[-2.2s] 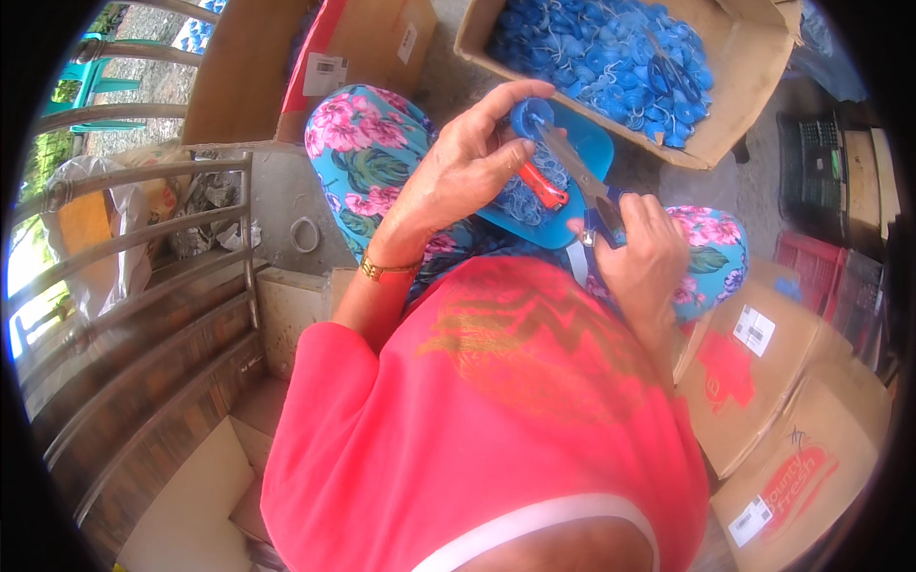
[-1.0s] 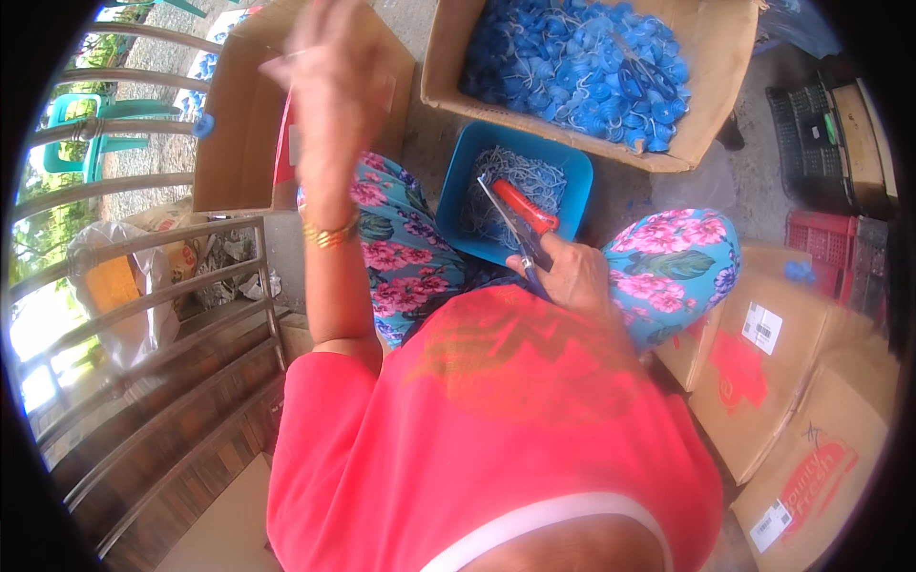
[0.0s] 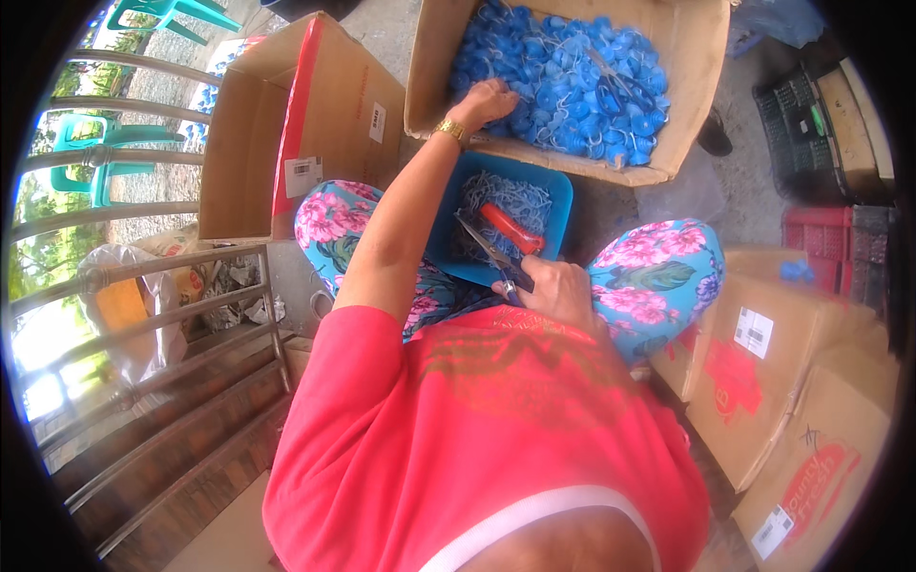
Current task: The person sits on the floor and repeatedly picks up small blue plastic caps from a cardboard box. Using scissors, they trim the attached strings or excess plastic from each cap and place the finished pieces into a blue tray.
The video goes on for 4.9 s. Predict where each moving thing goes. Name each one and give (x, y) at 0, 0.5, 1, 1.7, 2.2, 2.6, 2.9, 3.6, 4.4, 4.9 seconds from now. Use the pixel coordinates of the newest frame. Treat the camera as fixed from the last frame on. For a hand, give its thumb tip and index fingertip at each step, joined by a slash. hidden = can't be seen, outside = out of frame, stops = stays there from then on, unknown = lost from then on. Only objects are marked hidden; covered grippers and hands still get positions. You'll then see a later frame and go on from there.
blue-handled scissors: (502, 262) (577, 226) (549, 250) (544, 260) (560, 257) (546, 259) (540, 257) (547, 264) (541, 261) (549, 267)
small blue plastic cap: hidden (476, 155) (471, 192) (480, 216) (484, 204) (471, 190) (471, 188) (479, 192) stops
left hand: (510, 98)/(503, 96) (502, 108)/(517, 121) (500, 149)/(507, 175) (508, 177)/(523, 204) (463, 188)/(504, 178) (453, 192)/(485, 152) (458, 200)/(483, 148) (463, 192)/(492, 168) (490, 217)/(486, 167) (488, 216)/(492, 173)
right hand: (499, 288)/(531, 283) (545, 255)/(592, 258) (526, 285)/(551, 269) (551, 301)/(544, 307) (535, 284)/(572, 296) (518, 298)/(570, 282) (512, 297)/(567, 277) (506, 300)/(542, 276) (506, 293)/(547, 275) (513, 302)/(552, 281)

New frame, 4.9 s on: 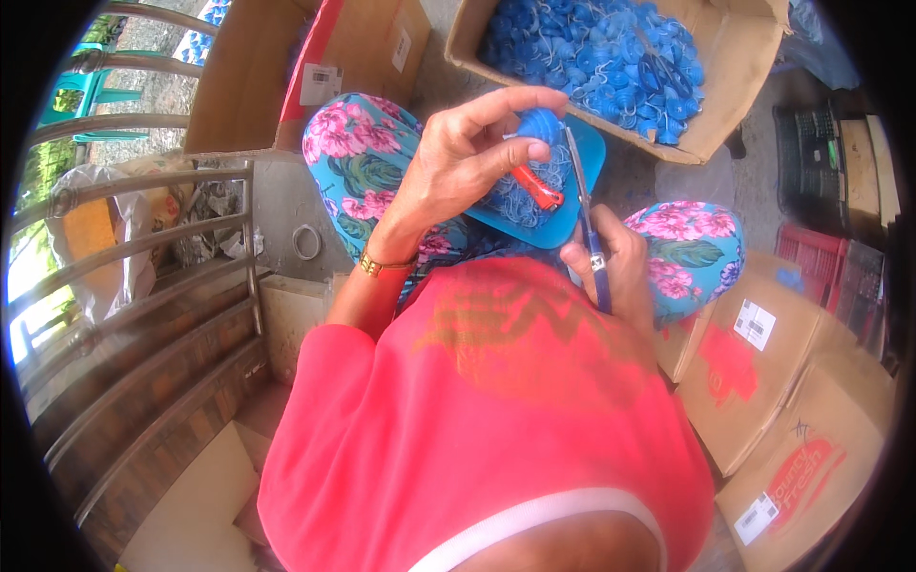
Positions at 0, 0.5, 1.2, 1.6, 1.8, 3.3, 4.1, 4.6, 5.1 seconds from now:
blue-handled scissors: (588, 217) (603, 212) (601, 200) (559, 200) (552, 197) (617, 195) (625, 169) (656, 162) (608, 211)
small blue plastic cap: (538, 130) (527, 116) (265, 7) hidden hidden hidden hidden hidden hidden
small blue plastic cap: hidden hidden hidden hidden hidden (556, 97) (553, 173) (548, 154) (540, 129)
left hand: (543, 150)/(553, 108) (513, 101)/(541, 91) (293, 14)/outside (522, 32)/(524, 19) (561, 27)/(560, 21) (571, 63)/(584, 91) (580, 124)/(577, 124) (591, 172)/(602, 177) (550, 85)/(602, 100)
right hand: (550, 247)/(585, 233) (566, 233)/(591, 246) (565, 219)/(598, 230) (538, 222)/(575, 217) (535, 223)/(574, 219) (584, 214)/(600, 229) (571, 185)/(589, 162) (598, 174)/(616, 166) (579, 247)/(597, 231)

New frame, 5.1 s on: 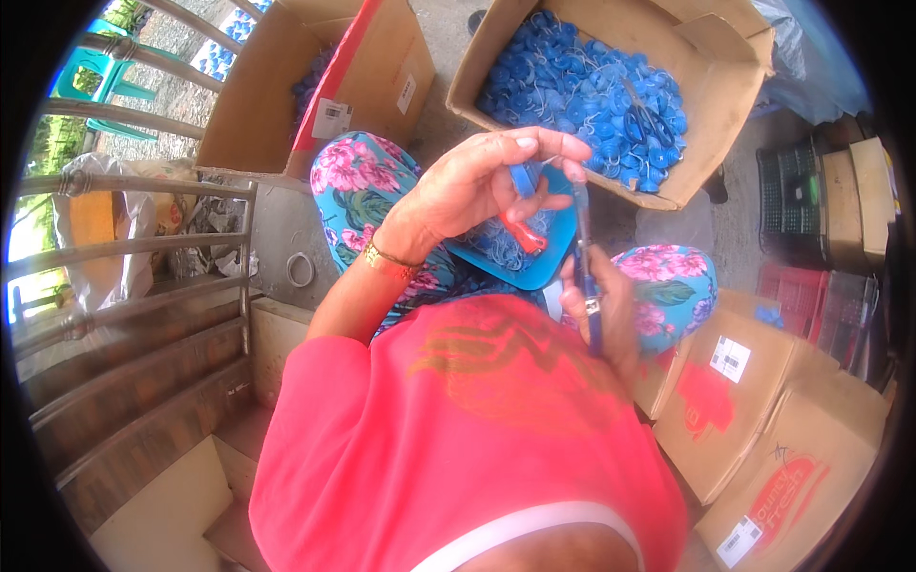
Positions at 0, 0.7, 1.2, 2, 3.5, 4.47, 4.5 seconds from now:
blue-handled scissors: (584, 255) (565, 254) (560, 251) (594, 228) (562, 232) (578, 231) (583, 228)
left hand: (533, 140)/(581, 153) (526, 139)/(579, 156) (530, 161)/(570, 176) (467, 95)/(458, 63) (547, 61)/(550, 56) (574, 84)/(582, 79) (571, 86)/(582, 81)
right hand: (555, 286)/(574, 274) (537, 283)/(558, 285) (542, 274)/(548, 287) (583, 247)/(569, 267) (541, 245)/(549, 256) (551, 238)/(560, 263) (552, 237)/(563, 258)

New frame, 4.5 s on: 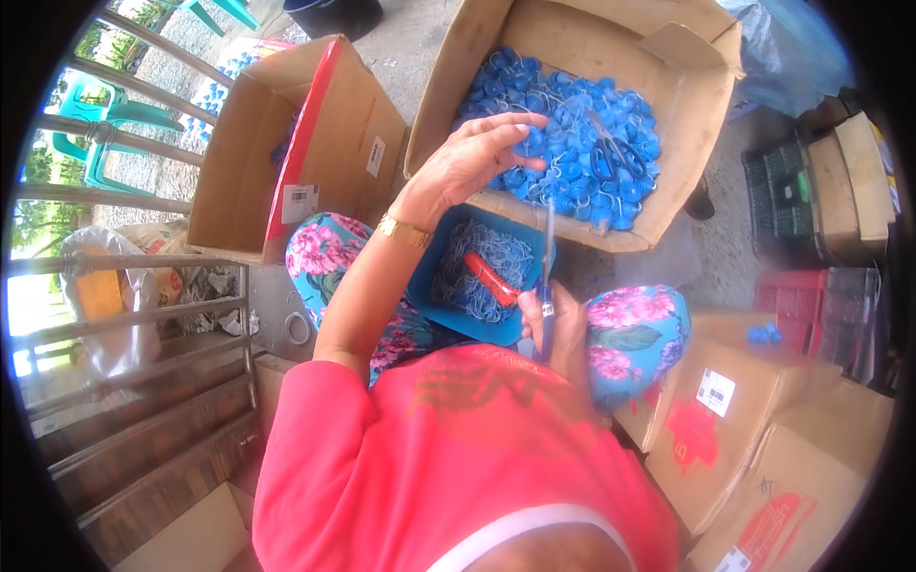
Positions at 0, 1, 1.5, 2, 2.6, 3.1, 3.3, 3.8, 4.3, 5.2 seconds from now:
blue-handled scissors: (547, 279) (529, 280) (537, 281) (526, 295) (516, 307) (540, 298) (574, 283) (585, 268) (558, 288) (518, 328)
small blue plastic cap: (531, 140) (474, 222) (460, 222) (448, 228) (454, 250) (473, 240) (479, 256) (510, 280) (495, 294) (447, 291)
left hand: (523, 134)/(537, 124) (471, 232)/(479, 202) (426, 209)/(466, 192) (419, 192)/(481, 213) (434, 207)/(487, 246) (465, 226)/(493, 220) (478, 262)/(506, 234) (472, 278)/(525, 241) (473, 256)/(480, 283) (472, 241)/(469, 273)
right hand: (514, 293)/(531, 308) (503, 299)/(546, 306) (504, 309)/(547, 314) (493, 330)/(541, 316) (488, 332)/(534, 321) (504, 323)/(528, 323) (536, 305)/(534, 302) (531, 286)/(531, 273) (505, 303)/(527, 284) (504, 367)/(523, 357)

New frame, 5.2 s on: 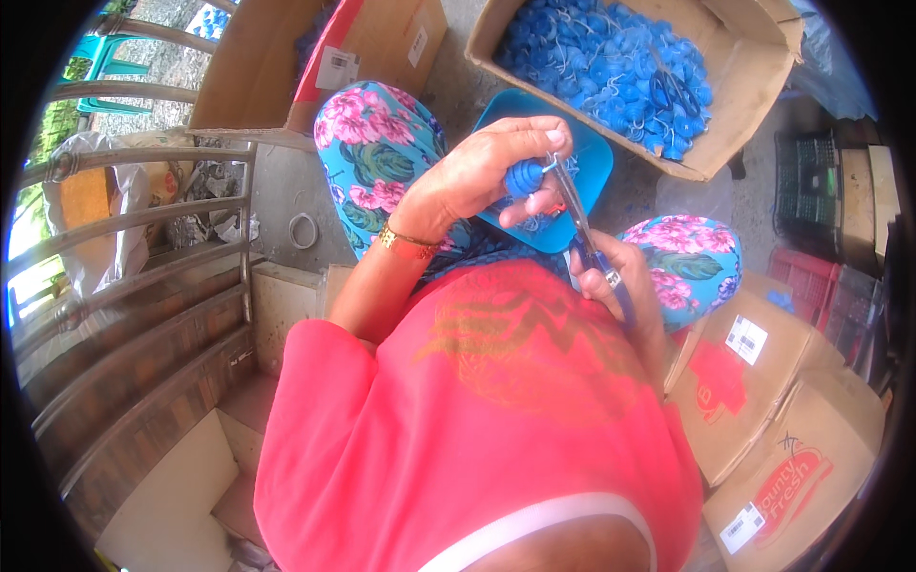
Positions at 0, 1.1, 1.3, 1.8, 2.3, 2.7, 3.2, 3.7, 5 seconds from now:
blue-handled scissors: (585, 236) (629, 212) (637, 199) (638, 196) (625, 191) (625, 195) (593, 209) stops
small blue plastic cap: hidden hidden hidden hidden hidden (608, 111) (564, 106) (557, 131) hidden
left hand: (564, 124)/(552, 162) (542, 156)/(537, 147) (476, 74)/(468, 78) (559, 38)/(558, 32) (577, 69)/(579, 68) (598, 73)/(595, 85) (591, 72)/(614, 105) (581, 103)/(618, 125) (579, 126)/(591, 150)
right hand: (573, 276)/(581, 271) (629, 235)/(603, 256) (641, 225)/(609, 249) (632, 218)/(607, 241) (620, 212)/(599, 235) (620, 213)/(596, 238) (586, 234)/(570, 242) (587, 232)/(573, 243) (568, 227)/(569, 241)

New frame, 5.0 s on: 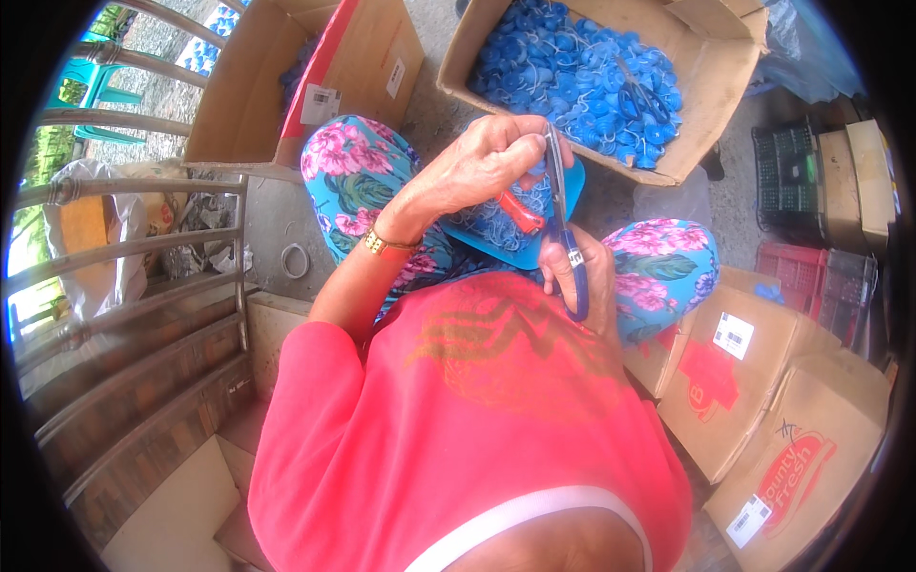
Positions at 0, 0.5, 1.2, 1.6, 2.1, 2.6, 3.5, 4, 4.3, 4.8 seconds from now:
blue-handled scissors: (561, 217) (602, 196) (653, 178) (665, 178) (570, 224) (558, 238) (612, 165) (576, 228) (557, 231) (558, 234)
small blue plastic cap: hidden (534, 223) hidden hidden (527, 154) (524, 164) (509, 157) (501, 154) (504, 163) (500, 172)
left hand: (540, 145)/(556, 166) (550, 194)/(549, 226) (564, 210)/(570, 165) (562, 226)/(577, 223) (529, 111)/(575, 134) (531, 126)/(563, 145) (538, 210)/(553, 201) (500, 117)/(541, 126) (507, 123)/(549, 133) (507, 133)/(548, 142)
right hand: (539, 242)/(542, 255) (549, 218)/(562, 207) (601, 198)/(599, 184) (623, 182)/(616, 175) (539, 260)/(581, 251) (529, 254)/(570, 256) (572, 189)/(577, 183) (547, 256)/(570, 244) (532, 261)/(552, 253) (528, 263)/(556, 270)

